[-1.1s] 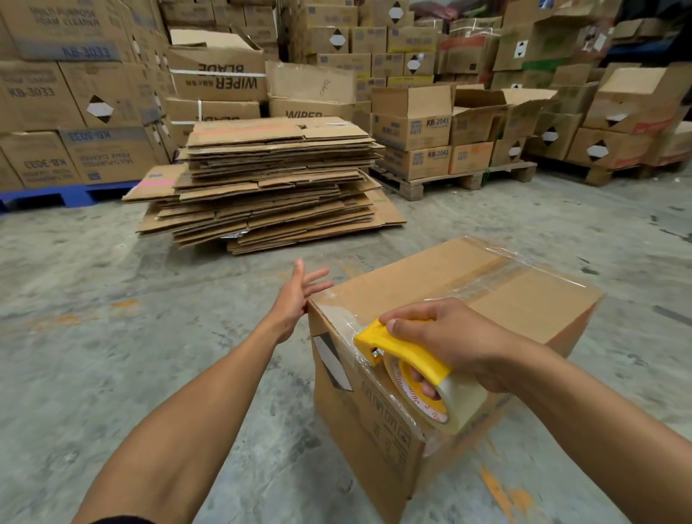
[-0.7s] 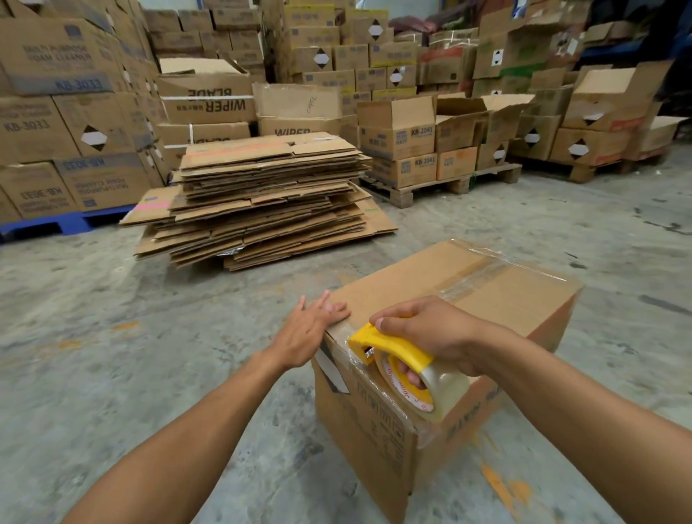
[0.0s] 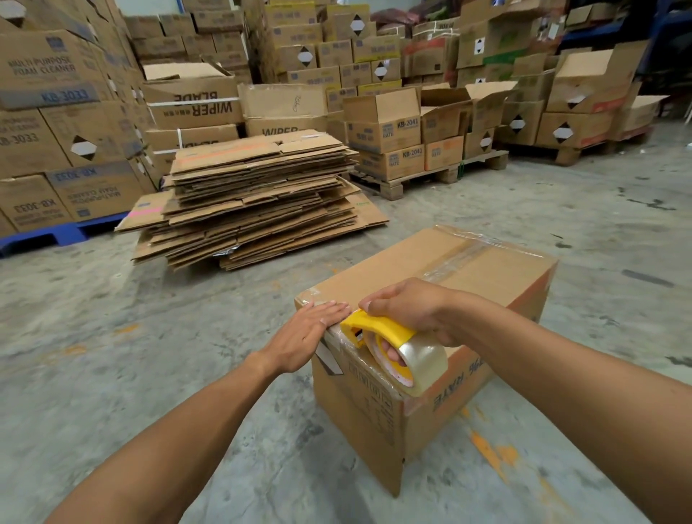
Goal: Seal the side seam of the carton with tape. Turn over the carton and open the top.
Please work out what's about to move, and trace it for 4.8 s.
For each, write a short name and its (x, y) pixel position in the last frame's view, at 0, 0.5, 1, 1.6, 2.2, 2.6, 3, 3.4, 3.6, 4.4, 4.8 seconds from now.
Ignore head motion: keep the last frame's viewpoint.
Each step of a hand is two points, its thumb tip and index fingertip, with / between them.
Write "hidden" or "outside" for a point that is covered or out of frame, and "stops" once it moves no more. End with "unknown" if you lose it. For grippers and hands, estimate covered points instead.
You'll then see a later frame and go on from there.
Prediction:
brown cardboard carton with orange stripe: (427, 330) (427, 330) (427, 330) (427, 330) (433, 322) (410, 328) (396, 329) (392, 334) (389, 337) (357, 327) (311, 322)
yellow tape dispenser with clear tape roll: (394, 349) (465, 419) (480, 425) (524, 447) (506, 521) outside outside (436, 517) hidden hidden hidden
left hand: (324, 315)/(350, 307) (347, 326)/(362, 312) (381, 348)/(398, 331) (391, 355)/(403, 331) (425, 382)/(429, 341) (325, 373)/(340, 342) (287, 363)/(298, 337) (313, 322)/(290, 298) (306, 303)/(283, 294) (261, 300)/(238, 301) (227, 332)/(163, 320)
right hand: (365, 305)/(356, 313) (425, 365)/(412, 363) (445, 370)/(427, 365) (484, 398)/(467, 408) (474, 497)/(456, 485) outside outside (387, 291)/(373, 289) (422, 270)/(415, 252) (417, 250)/(424, 248) (387, 278)/(401, 240)

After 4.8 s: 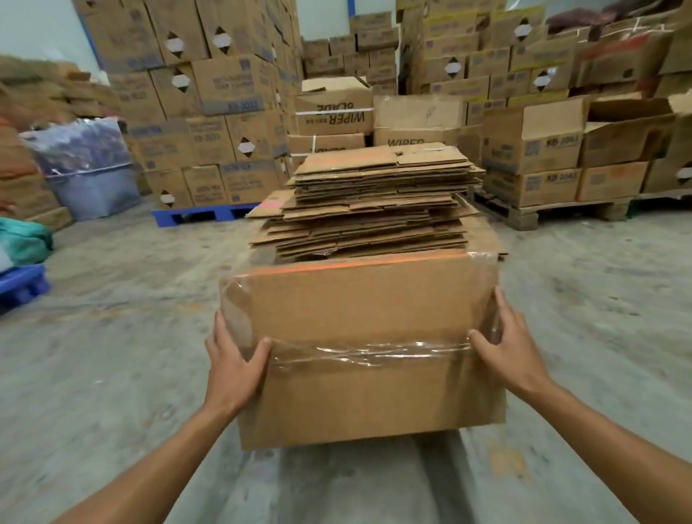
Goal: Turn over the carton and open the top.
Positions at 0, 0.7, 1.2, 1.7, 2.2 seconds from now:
brown cardboard carton with orange stripe: (368, 351) (368, 389) (370, 389) (370, 341) (368, 362)
left hand: (270, 338)/(221, 309) (240, 357)/(233, 348) (252, 346)/(249, 352) (263, 381)/(243, 356) (272, 417)/(252, 412)
right hand: (466, 329)/(498, 286) (480, 332)/(473, 326) (460, 329)/(464, 322) (468, 367)/(487, 326) (471, 401)/(482, 392)

